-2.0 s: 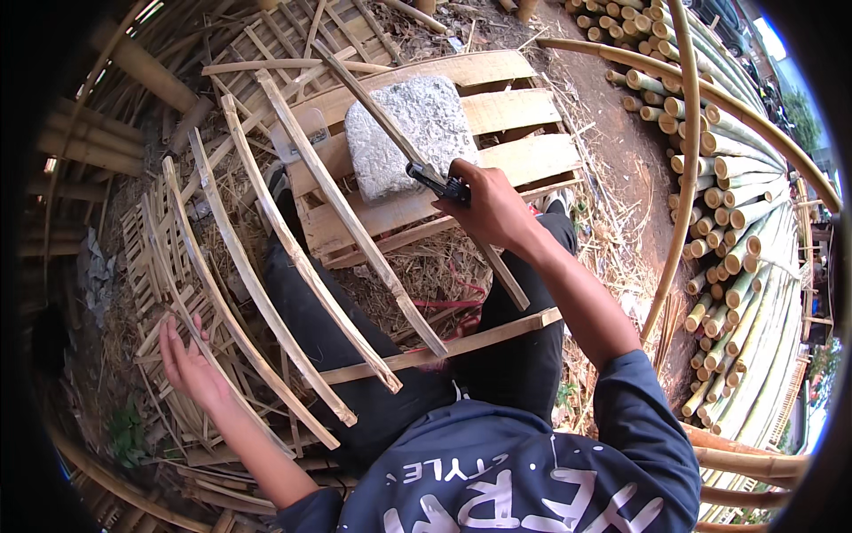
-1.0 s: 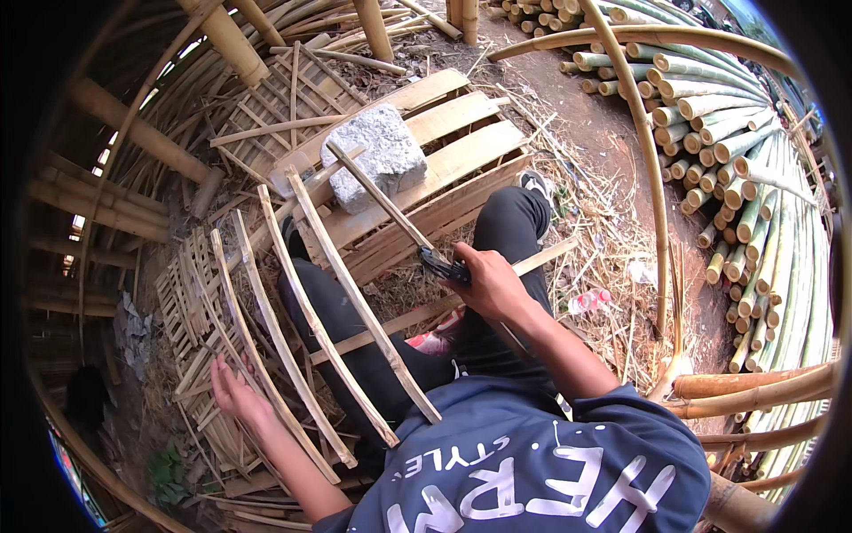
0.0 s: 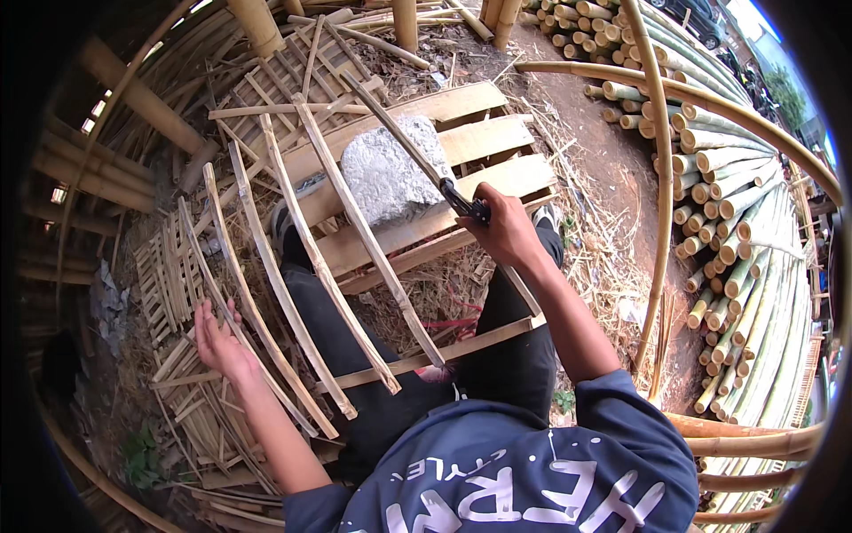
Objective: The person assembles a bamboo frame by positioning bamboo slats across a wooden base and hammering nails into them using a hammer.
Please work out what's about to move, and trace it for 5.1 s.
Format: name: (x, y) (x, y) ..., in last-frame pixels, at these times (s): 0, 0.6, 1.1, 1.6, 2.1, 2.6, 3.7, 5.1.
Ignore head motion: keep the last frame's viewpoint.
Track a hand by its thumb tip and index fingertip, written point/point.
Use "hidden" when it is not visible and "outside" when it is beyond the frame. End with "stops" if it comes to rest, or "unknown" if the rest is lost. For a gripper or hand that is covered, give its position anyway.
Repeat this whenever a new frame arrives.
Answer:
bamboo slat frame: (304, 240) (284, 259) (285, 225) (351, 131) (415, 117) (420, 124) (411, 118) (391, 153)
black claw hammer: (469, 208) (414, 186) (438, 198) (453, 249) (463, 228) (453, 224) (457, 209) (467, 196)
left hand: (207, 313)/(202, 303) (214, 351)/(209, 346) (175, 264)/(171, 257) (267, 49)/(264, 50) (380, 36)/(375, 37) (391, 52)/(390, 54) (343, 151)/(347, 134) (441, 384)/(448, 378)
right hand: (464, 223)/(479, 206) (415, 199)/(421, 180) (427, 212)/(445, 202) (433, 257)/(453, 256) (430, 235)/(444, 223) (419, 233)/(437, 216) (428, 217)/(446, 211) (445, 196)/(451, 191)

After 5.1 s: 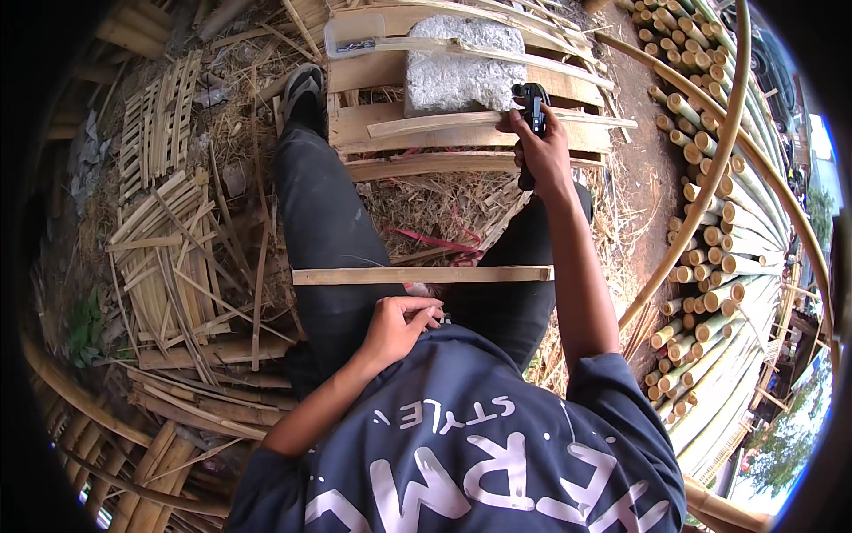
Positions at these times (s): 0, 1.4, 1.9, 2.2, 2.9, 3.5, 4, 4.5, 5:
black claw hammer: (532, 123) (535, 120) (552, 125) (608, 160) (675, 278) (666, 353) (635, 392) (615, 388) (580, 281)
flat bamboo slat: (423, 274) (423, 274) (423, 274) (423, 274) (461, 268) (483, 331) (474, 364) (439, 362) (369, 256)
left hand: (432, 308)/(440, 303) (340, 125)/(341, 118) (407, 374)/(409, 369) (442, 293)/(443, 273) (417, 266)/(435, 256) (317, 309)/(350, 284) (286, 327)/(319, 298) (270, 332)/(298, 302) (282, 289)/(298, 232)
right hand: (511, 113)/(515, 111) (513, 117)/(518, 113) (532, 124)/(537, 117) (582, 153)/(589, 147) (665, 261)/(665, 254) (658, 337)/(658, 318) (621, 381)/(621, 357) (596, 379)/(603, 356) (553, 276)/(555, 262)

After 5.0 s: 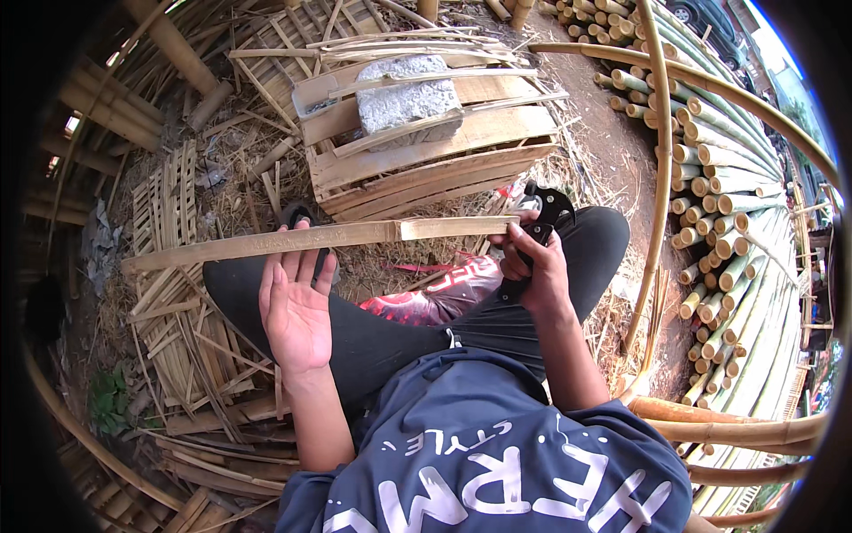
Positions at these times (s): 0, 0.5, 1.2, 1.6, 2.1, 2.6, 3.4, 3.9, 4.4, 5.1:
black claw hammer: (543, 224) (467, 159) (471, 88) stops
flat bamboo slat: (339, 235) (285, 121) (305, 140) (322, 142) (333, 135) (341, 134) (353, 132) (354, 131) (358, 134) (359, 137)
left hand: (270, 265)/(283, 227) (262, 112)/(258, 104) (302, 116)/(306, 114) (317, 119)/(321, 119) (325, 108)/(329, 107) (327, 111)/(338, 109) (336, 113)/(349, 106) (337, 112)/(348, 106) (342, 115)/(347, 111) (343, 115)/(348, 111)
right hand: (515, 225)/(514, 216) (441, 158)/(439, 147) (449, 87)/(447, 85) (449, 89)/(448, 88) (448, 91)/(446, 89) (447, 92)/(447, 91) (458, 88)/(457, 89) stops

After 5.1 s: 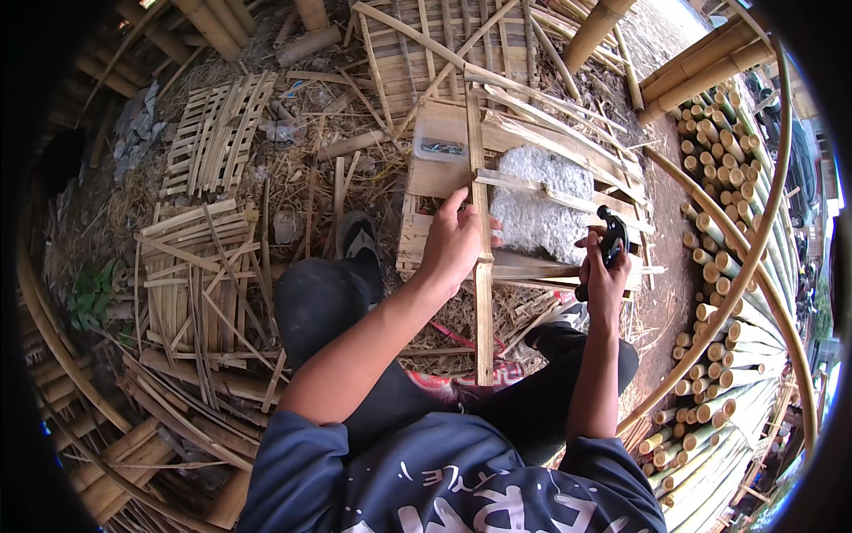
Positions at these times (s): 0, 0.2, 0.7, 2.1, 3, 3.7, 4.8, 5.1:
bamboo slat frame: (552, 147) (552, 147) (552, 147) (557, 174) stops
black claw hammer: (610, 243) (607, 242) (605, 242) (517, 277) (531, 279) (523, 283) stops
flat bamboo slat: (482, 240) (479, 243) (471, 230) (450, 208) (449, 203) (466, 203) (475, 206) (477, 208)
left hand: (477, 204)/(480, 191) (473, 205)/(479, 192) (466, 197)/(479, 189) (449, 173)/(457, 164) (443, 167)/(448, 154) (458, 176)/(468, 167) (461, 160)/(484, 168) (478, 161)/(484, 168)
right hand: (592, 234)/(590, 230) (589, 234)/(586, 230) (587, 233)/(584, 231) (522, 292)/(514, 259) (530, 286)/(526, 259) (536, 300)/(521, 261) stops

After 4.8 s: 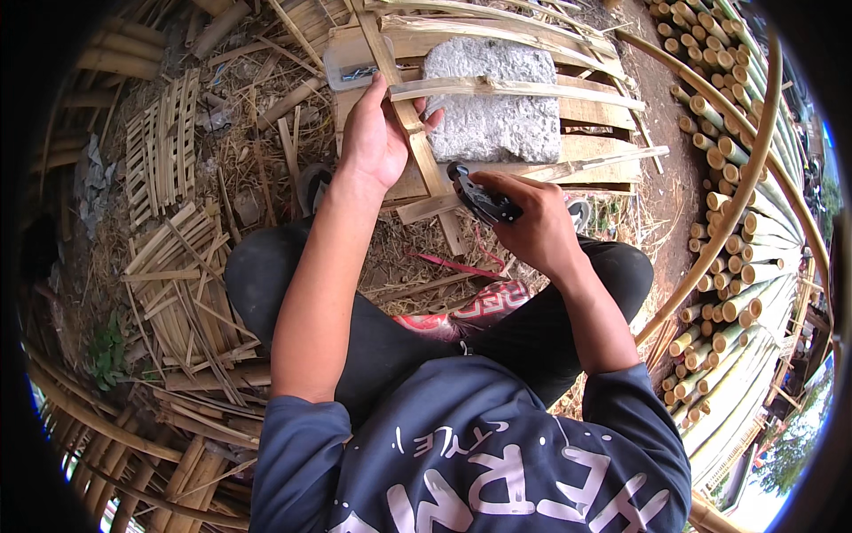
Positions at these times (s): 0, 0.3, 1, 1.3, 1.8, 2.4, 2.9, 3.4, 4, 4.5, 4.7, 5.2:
left hand: (376, 77)/(408, 78) (392, 71)/(406, 77) (412, 82)/(414, 86) (410, 84)/(416, 86) (404, 83)/(403, 91) (405, 83)/(413, 92) stops
right hand: (506, 216)/(477, 176) (504, 216)/(477, 175) (503, 218)/(475, 174) (506, 211)/(482, 163) (495, 211)/(477, 168) stops

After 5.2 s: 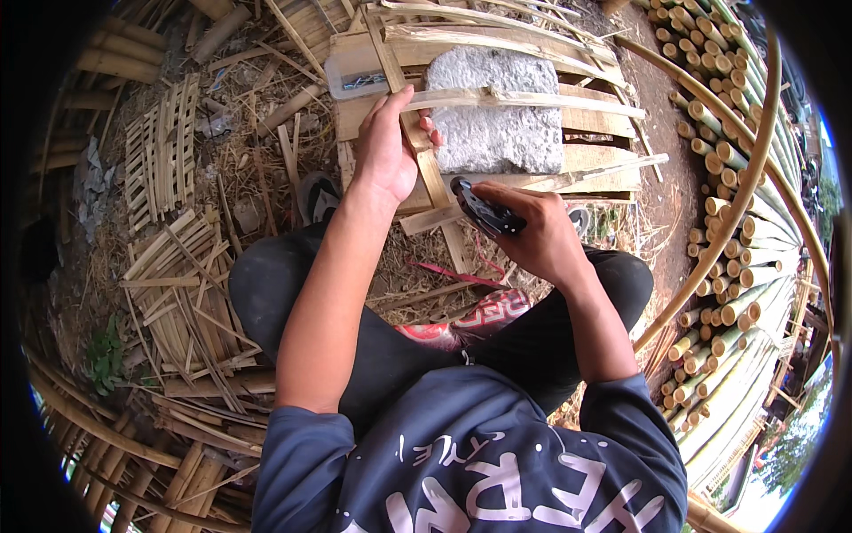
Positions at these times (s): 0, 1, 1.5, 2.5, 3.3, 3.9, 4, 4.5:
black claw hammer: (487, 212) (486, 212) (489, 208) (638, 84) (636, 80) (635, 83) (628, 81) (633, 75)
left hand: (405, 87)/(418, 96) (406, 84)/(415, 95) (409, 86)/(414, 91) (393, 94)/(401, 97) (397, 94)/(409, 90) (396, 94)/(405, 95) (399, 92)/(407, 93) (406, 79)/(404, 84)
right hand: (496, 226)/(477, 189) (493, 228)/(476, 188) (493, 222)/(477, 181) (627, 83)/(642, 94) (620, 87)/(633, 92) (617, 96)/(628, 94) (612, 97)/(624, 93) (623, 92)/(635, 81)

